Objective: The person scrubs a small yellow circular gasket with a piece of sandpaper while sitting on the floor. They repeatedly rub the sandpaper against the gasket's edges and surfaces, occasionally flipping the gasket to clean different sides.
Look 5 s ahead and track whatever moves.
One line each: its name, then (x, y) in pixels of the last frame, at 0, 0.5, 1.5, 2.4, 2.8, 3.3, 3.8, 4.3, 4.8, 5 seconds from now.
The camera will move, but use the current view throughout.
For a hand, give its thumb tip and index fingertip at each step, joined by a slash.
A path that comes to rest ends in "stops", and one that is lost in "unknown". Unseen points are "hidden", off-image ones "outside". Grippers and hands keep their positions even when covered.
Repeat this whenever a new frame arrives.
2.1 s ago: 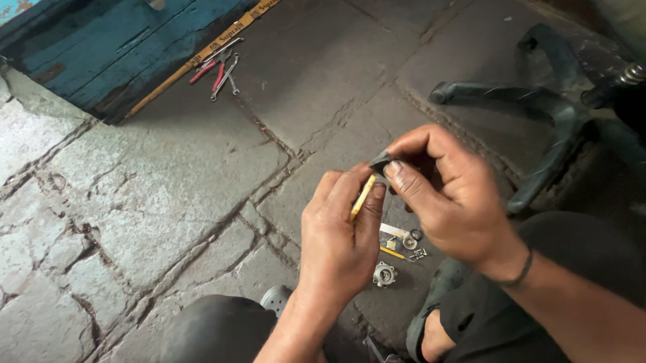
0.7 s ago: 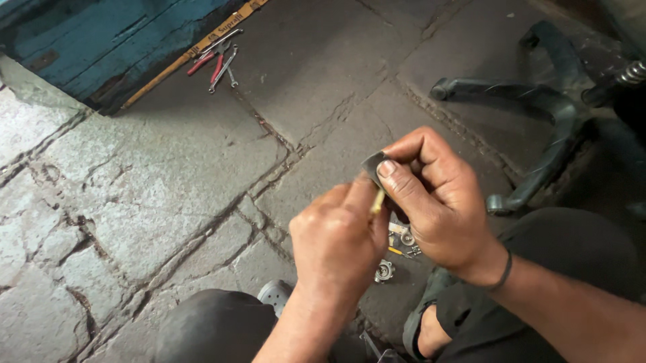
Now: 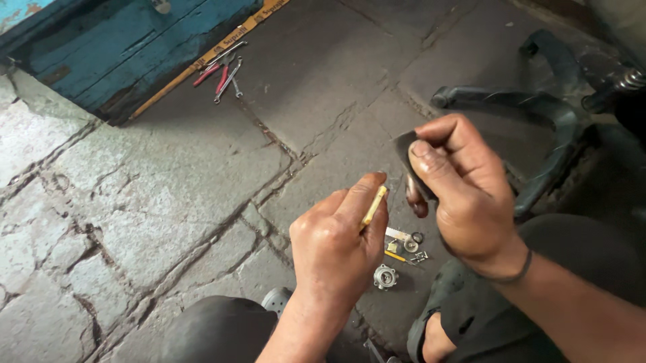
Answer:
yellow circular gasket: (374, 207) (363, 216) (361, 210) (366, 211) (373, 199) (382, 211) (373, 208) (364, 200) (364, 201) (354, 195)
dark folded sandpaper: (412, 159) (369, 204) (364, 190) (362, 183) (417, 137) (392, 151) (430, 129) (401, 162) (404, 165) (446, 167)
left hand: (384, 196)/(382, 171) (372, 201)/(371, 168) (366, 204)/(357, 203) (371, 201)/(360, 211) (375, 206)/(370, 185) (386, 213)/(377, 212) (395, 210)/(384, 185) (383, 191)/(387, 185) (377, 189)/(386, 184) (367, 183)/(372, 177)
right hand: (420, 149)/(417, 144) (381, 203)/(383, 191) (372, 198)/(370, 186) (373, 189)/(369, 182) (424, 127)/(418, 121) (407, 137)/(391, 132) (444, 117)/(438, 110) (405, 156)/(395, 136) (407, 172)/(394, 154) (430, 191)/(407, 147)

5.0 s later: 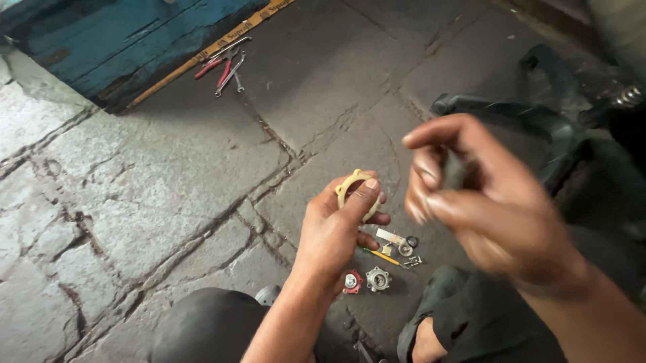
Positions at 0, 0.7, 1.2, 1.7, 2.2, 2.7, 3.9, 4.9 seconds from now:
yellow circular gasket: (357, 195) (354, 196) (363, 198) (361, 195) (336, 174) (338, 165) (373, 175) (363, 179)
dark folded sandpaper: (454, 169) hidden hidden hidden (429, 137) (383, 141) (392, 167) (377, 169)
left hand: (371, 183)/(375, 177) (369, 183)/(371, 182) (378, 184)/(380, 188) (378, 180)/(378, 181) (358, 163)/(362, 155) (360, 159)/(367, 155) (379, 175)/(382, 163) (368, 176)/(363, 181)
right hand: (437, 193)/(416, 148) (484, 206)/(447, 170) (518, 198)/(459, 172) (539, 194)/(461, 174) (438, 64)/(385, 96) (385, 142)/(367, 119) (399, 168)/(396, 154) (379, 159)/(380, 148)

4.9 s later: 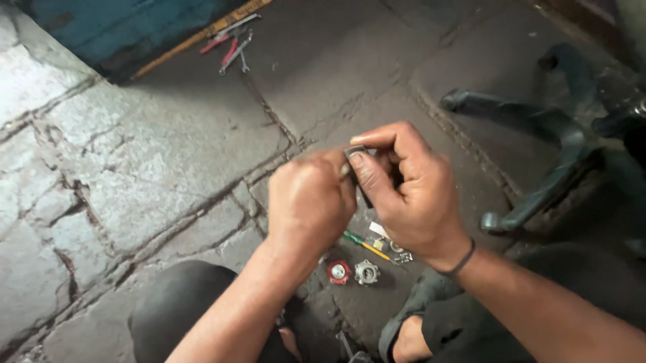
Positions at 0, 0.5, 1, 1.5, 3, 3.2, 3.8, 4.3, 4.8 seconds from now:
yellow circular gasket: (345, 169) (358, 179) (335, 157) (347, 180) (343, 203) (340, 207) (340, 213) (338, 197) (331, 189)
dark folded sandpaper: (356, 159) (363, 150) (449, 109) (403, 123) (351, 169) (345, 176) (341, 185) (345, 176) (344, 176)
left hand: (350, 166)/(345, 171) (358, 171)/(354, 182) (351, 148)/(349, 127) (366, 163)/(372, 169) (350, 141)/(365, 172) (351, 142)/(365, 174) (353, 147)/(362, 175) (340, 140)/(351, 168) (332, 134)/(337, 163)
right hand: (359, 148)/(361, 137) (362, 140)/(363, 131) (458, 85)/(444, 85) (404, 130)/(398, 109) (360, 180)/(353, 168) (355, 187)/(346, 177) (355, 183)/(348, 173) (361, 172)/(355, 163) (356, 173)/(354, 159)

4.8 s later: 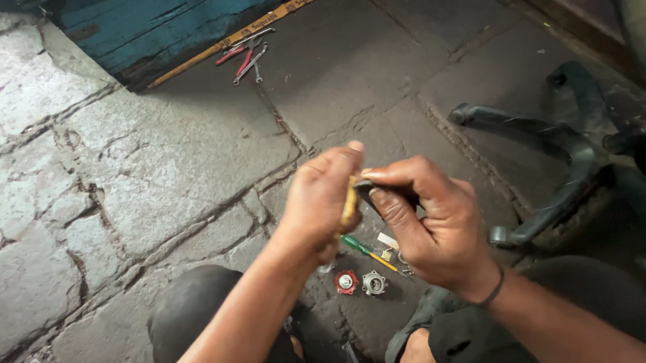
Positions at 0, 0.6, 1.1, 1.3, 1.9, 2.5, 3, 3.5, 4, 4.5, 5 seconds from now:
yellow circular gasket: (349, 202) (352, 211) (356, 219) (350, 205) (355, 211) (368, 216) (367, 217) (342, 210) (355, 214) (351, 215) (359, 218)
dark folded sandpaper: (365, 191) (375, 180) (360, 198) (356, 190) (388, 175) (366, 182) (364, 184) (398, 166) (367, 180) (362, 190) (357, 193)
left hand: (351, 149)/(356, 176) (355, 144)/(363, 157) (353, 162)/(353, 152) (347, 159)/(349, 152) (358, 162)/(361, 153) (364, 158)/(367, 152) (360, 163)/(364, 158) (348, 166)/(348, 152) (353, 164)/(359, 157) (353, 161)/(356, 156) (357, 166)/(360, 163)
right hand: (377, 187)/(376, 174) (384, 187)/(393, 163) (375, 195)/(371, 189) (374, 190)/(372, 185) (400, 179)/(404, 168) (377, 186)/(373, 177) (375, 185)/(369, 178) (404, 156)/(397, 147) (380, 188)/(372, 176) (373, 194)/(371, 184) (368, 198)/(368, 189)

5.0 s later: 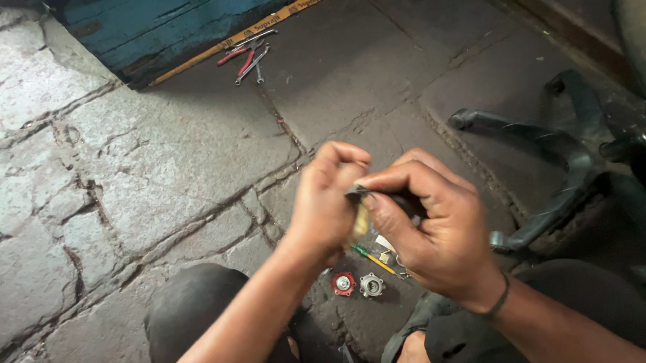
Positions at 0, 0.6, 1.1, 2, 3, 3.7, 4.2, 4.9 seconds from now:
dark folded sandpaper: (359, 193) (360, 190) (359, 190) (356, 199) (348, 206) (348, 211) (349, 211) (384, 202)
left hand: (360, 167)/(362, 164) (373, 168)/(374, 165) (371, 164)/(373, 159) (353, 164)/(354, 157) stops
right hand: (371, 199)/(371, 189) (371, 199)/(370, 188) (369, 199)/(370, 189) (370, 205)/(372, 191) (362, 207)/(364, 197) (366, 204)/(362, 194) (362, 207)/(360, 200) (389, 189)/(385, 182)

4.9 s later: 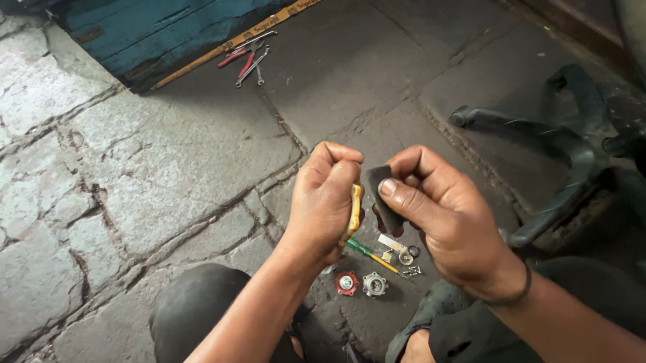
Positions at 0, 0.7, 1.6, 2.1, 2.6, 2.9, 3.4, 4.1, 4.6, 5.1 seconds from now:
yellow circular gasket: (354, 212) (362, 221) (366, 226) (369, 227) (367, 226) (364, 226) (376, 231) (365, 227) (370, 226) (376, 231)
dark folded sandpaper: (385, 200) (371, 200) (392, 185) (376, 194) (376, 198) (375, 199) (371, 199) (370, 198) (383, 185) (372, 200)
left hand: (353, 164)/(354, 160) (360, 165)/(361, 160) (367, 174)/(369, 167) (373, 173)/(377, 173) (371, 169)/(373, 167) (370, 167)/(374, 167) (379, 170)/(379, 168) (374, 168)/(377, 168) (371, 168)/(377, 171) (378, 172)/(380, 174)
right hand: (389, 187)/(385, 180) (379, 191)/(378, 182) (397, 196)/(389, 171) (390, 194)/(382, 186) (390, 201)/(383, 189) (388, 202)/(382, 192) (383, 205)/(377, 192) (383, 202)/(377, 194) (400, 186)/(386, 169) (384, 199)/(379, 191)

